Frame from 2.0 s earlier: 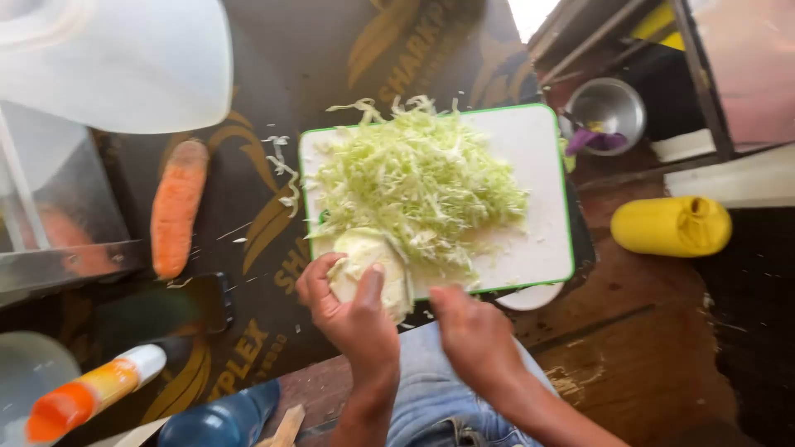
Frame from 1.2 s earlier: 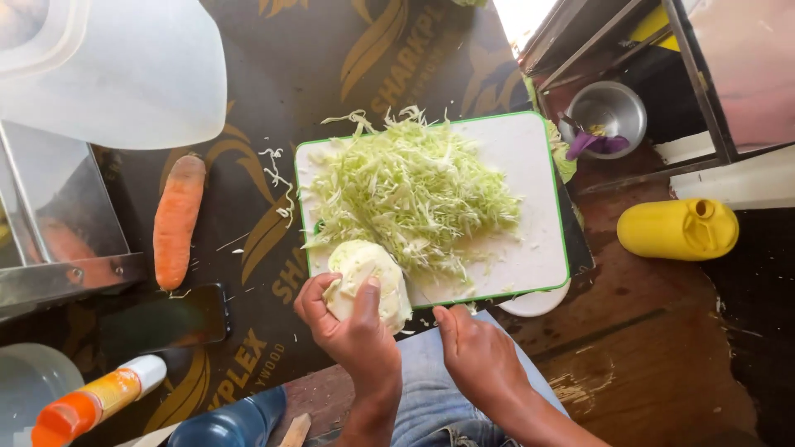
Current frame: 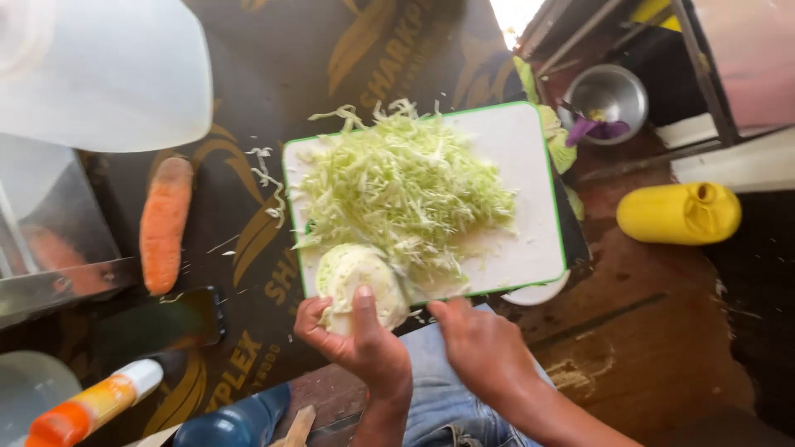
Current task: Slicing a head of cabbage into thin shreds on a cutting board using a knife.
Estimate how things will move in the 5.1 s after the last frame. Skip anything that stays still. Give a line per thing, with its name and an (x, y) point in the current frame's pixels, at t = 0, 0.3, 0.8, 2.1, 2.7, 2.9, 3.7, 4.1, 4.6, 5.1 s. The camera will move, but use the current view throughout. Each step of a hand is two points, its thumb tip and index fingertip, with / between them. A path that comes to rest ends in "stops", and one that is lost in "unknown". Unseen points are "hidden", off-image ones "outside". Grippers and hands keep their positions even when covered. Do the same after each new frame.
cabbage head: (360, 288) (363, 294) (358, 300) (349, 297) (350, 303) (352, 303) (350, 303) (327, 293) (338, 290) (347, 292)
kitchen knife: (395, 271) (409, 282) (382, 254) (380, 266) (378, 272) (393, 275) (380, 267) (414, 255) (369, 259) (391, 275)
left hand: (359, 294)/(333, 308) (360, 306)/(334, 327) (376, 313)/(326, 287) (360, 307)/(308, 294) (364, 314)/(313, 300) (367, 315)/(317, 300) (362, 317)/(314, 300) (337, 313)/(290, 285) (357, 305)/(304, 291) (368, 305)/(315, 302)
right hand: (436, 312)/(453, 323) (445, 319)/(464, 332) (432, 300)/(451, 312) (435, 314)/(451, 322) (430, 324)/(426, 312) (446, 320)/(468, 336) (428, 316)/(450, 320) (467, 305)/(483, 336) (425, 316)/(430, 316) (434, 321)/(456, 338)

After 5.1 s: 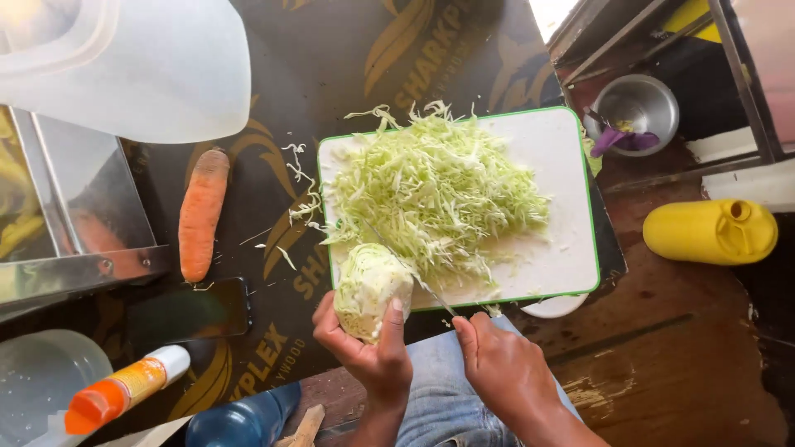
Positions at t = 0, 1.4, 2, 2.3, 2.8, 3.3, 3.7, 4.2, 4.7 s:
cabbage head: (373, 291) (372, 299) (372, 298) (370, 299) (366, 299) (360, 310) (385, 301) stops
kitchen knife: (415, 277) (393, 262) (404, 277) (396, 268) (387, 260) (433, 253) (446, 271) (405, 263) (390, 260)
left hand: (393, 305)/(341, 299) (397, 312)/(350, 322) (398, 312)/(357, 334) (397, 313)/(358, 333) (395, 312)/(358, 336) (373, 329)/(331, 334) (369, 303)/(354, 283) (383, 292)/(355, 277) (379, 293)/(355, 280)
right hand: (458, 326)/(478, 345) (439, 325)/(449, 331) (441, 329)/(447, 326) (439, 328)/(442, 327) (438, 317)/(448, 326) (485, 290)/(502, 305) (483, 306)/(489, 337) (450, 317)/(464, 335) (446, 318)/(467, 330)

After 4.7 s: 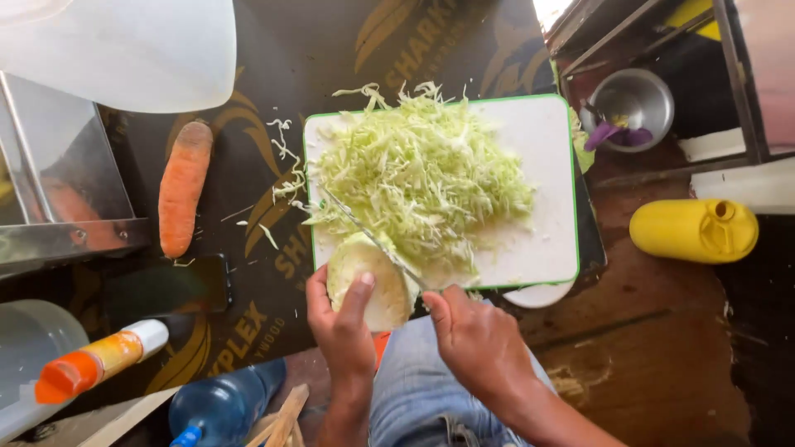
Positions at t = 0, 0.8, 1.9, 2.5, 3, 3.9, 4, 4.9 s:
kitchen knife: (376, 242) (392, 251) (407, 270) (388, 233) (395, 246) (412, 263) (417, 261) (412, 253)
left hand: (363, 274)/(339, 260) (360, 268)/(326, 245) (356, 274)/(325, 248) (370, 263)/(335, 240) (366, 266)/(334, 243) (370, 263)/(336, 241) (364, 262)/(334, 241) (360, 289)/(342, 251)
right hand: (429, 302)/(450, 315) (440, 295)/(458, 310) (440, 304)/(461, 321) (431, 288)/(451, 304) (437, 300)/(438, 299) (440, 294)/(449, 301) (461, 308)/(481, 328) (457, 292)/(475, 308)

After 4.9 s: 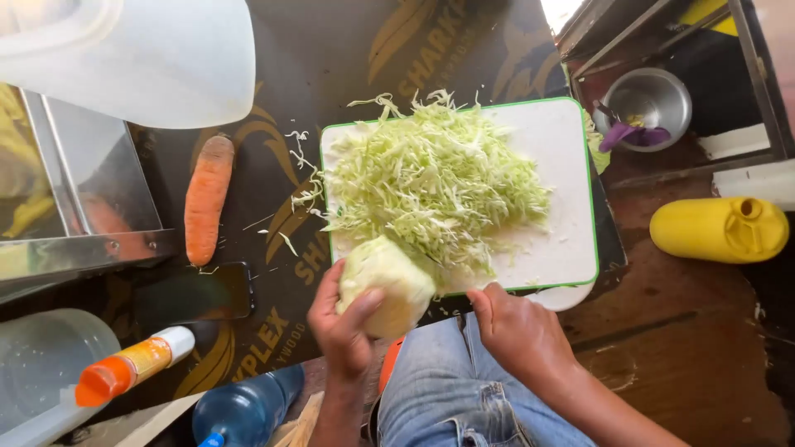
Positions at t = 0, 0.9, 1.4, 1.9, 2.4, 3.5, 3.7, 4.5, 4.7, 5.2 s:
cabbage head: (386, 287) (367, 272) (377, 274) (384, 284) (374, 289) stops
kitchen knife: (426, 258) (452, 275) (399, 241) (402, 240) (411, 261) (384, 255) (390, 251) (387, 250) (401, 254) (428, 267)
left hand: (377, 295)/(358, 258) (369, 272)/(317, 248) (392, 271)/(328, 258) (385, 276)/(368, 253) (376, 270)/(349, 259) (375, 266)/(353, 254) (375, 266)/(354, 253) (375, 268)/(351, 256) (377, 267)/(354, 254) (370, 281)/(348, 261)
right hand: (472, 297)/(491, 312) (486, 309)/(493, 340) (449, 301)/(463, 310) (461, 300)/(471, 314) (456, 313)/(474, 323) (437, 308)/(458, 320) (445, 306)/(468, 318) (443, 305)/(468, 316) (451, 302)/(475, 319) (456, 293)/(479, 306)

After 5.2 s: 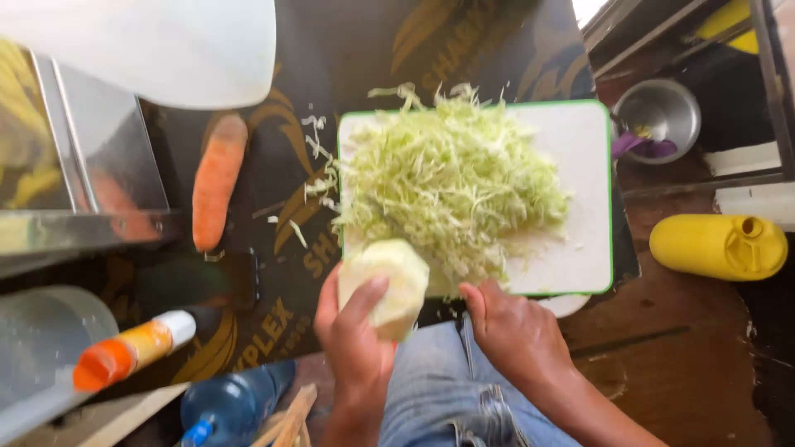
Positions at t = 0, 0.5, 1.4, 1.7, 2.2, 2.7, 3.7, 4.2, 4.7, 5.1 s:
cabbage head: (384, 287) (380, 281) (379, 278) (380, 281) (369, 293) (311, 314) (350, 262) (350, 262) (353, 263) (355, 267)
kitchen knife: (437, 267) (417, 259) (422, 264) (426, 268) (457, 252) (458, 261) (395, 252) (410, 263) (391, 249) (415, 278)
left hand: (382, 278)/(359, 257) (382, 264)/(351, 245) (381, 261)/(360, 242) (382, 264)/(347, 246) (360, 287)/(348, 261) (289, 319)/(277, 285) (349, 246)/(326, 220) (346, 244)/(323, 219) (349, 246)/(329, 217) (350, 244)/(330, 218)
right hand: (465, 295)/(486, 309) (452, 310)/(468, 322) (465, 306)/(488, 322) (470, 313)/(493, 334) (507, 297)/(529, 335) (509, 295)/(531, 313) (435, 301)/(457, 312) (449, 311)/(470, 324) (420, 294)/(441, 306) (444, 312)/(463, 332)

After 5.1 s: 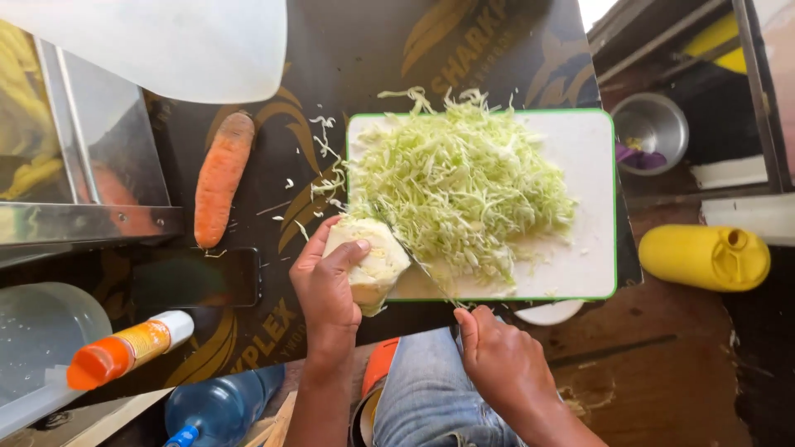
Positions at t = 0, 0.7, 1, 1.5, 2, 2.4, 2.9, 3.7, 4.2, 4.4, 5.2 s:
cabbage head: (368, 261) (367, 257) (367, 253) (368, 256) (366, 254) (368, 252) (374, 247) (356, 275) (292, 301) (321, 293) (317, 269)
kitchen knife: (426, 273) (408, 245) (409, 243) (400, 239) (411, 244) (425, 253) (436, 239) (465, 223) (427, 247) (420, 240) (429, 243)
left hand: (364, 237)/(343, 210) (365, 238)/(342, 212) (365, 240)/(343, 211) (366, 241)/(346, 214) (365, 238)/(344, 211) (370, 238)/(351, 210) (417, 274)/(324, 230) (399, 299)/(321, 266) (333, 317)/(251, 301) (364, 313)/(287, 291) (421, 262)/(425, 251)
right hand: (455, 308)/(473, 328) (453, 302)/(465, 317) (456, 300)/(460, 311) (436, 303)/(433, 296) (452, 288)/(458, 306) (475, 304)/(493, 330) (481, 310)/(479, 314) (509, 299)/(501, 274) (473, 296)/(475, 279) (474, 305)/(470, 281) (492, 311)/(467, 273)

